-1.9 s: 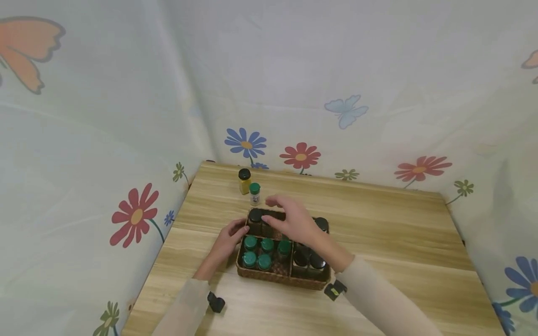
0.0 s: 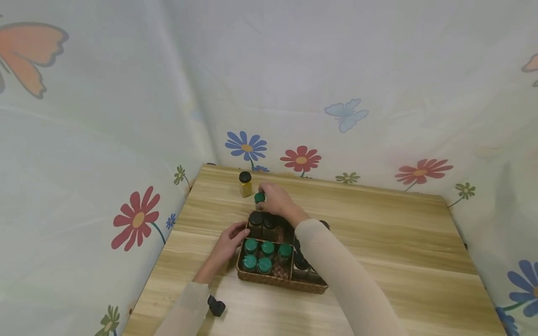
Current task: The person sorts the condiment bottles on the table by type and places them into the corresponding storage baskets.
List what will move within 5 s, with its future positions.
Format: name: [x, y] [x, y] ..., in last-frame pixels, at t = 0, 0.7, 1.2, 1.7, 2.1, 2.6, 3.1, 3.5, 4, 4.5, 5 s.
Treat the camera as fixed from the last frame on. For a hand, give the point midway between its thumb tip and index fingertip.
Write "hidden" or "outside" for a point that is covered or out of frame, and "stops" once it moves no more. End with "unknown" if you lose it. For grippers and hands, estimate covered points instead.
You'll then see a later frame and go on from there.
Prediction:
green-capped shaker bottle with white label: [260, 202] [268, 197] [280, 207] [287, 243] [286, 262] [282, 268] stops
right hand: [254, 199] [261, 191] [274, 203] [283, 236] [281, 255] [275, 264] stops

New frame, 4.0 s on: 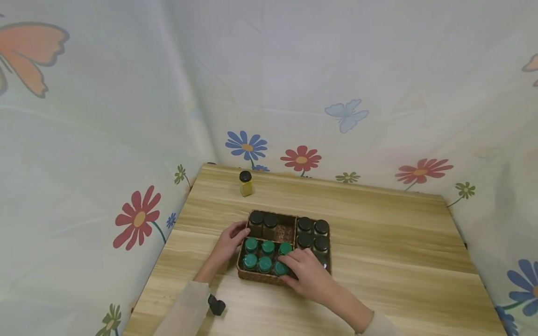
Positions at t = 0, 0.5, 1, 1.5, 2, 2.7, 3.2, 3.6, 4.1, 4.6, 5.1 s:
left hand: [244, 223] [244, 223] [244, 223] [244, 223] [244, 223] [245, 223] [244, 222] [235, 198] [239, 177] [243, 178] [245, 172]
right hand: [274, 267] [274, 268] [274, 267] [275, 267] [275, 266] [296, 236] [326, 231] [325, 239] stops

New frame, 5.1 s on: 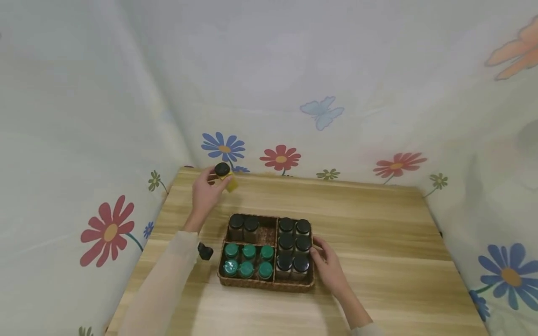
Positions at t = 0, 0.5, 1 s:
black-lidded jar of yellow spice: [225, 176] [264, 202] [270, 222]
left hand: [223, 174] [260, 197] [267, 221]

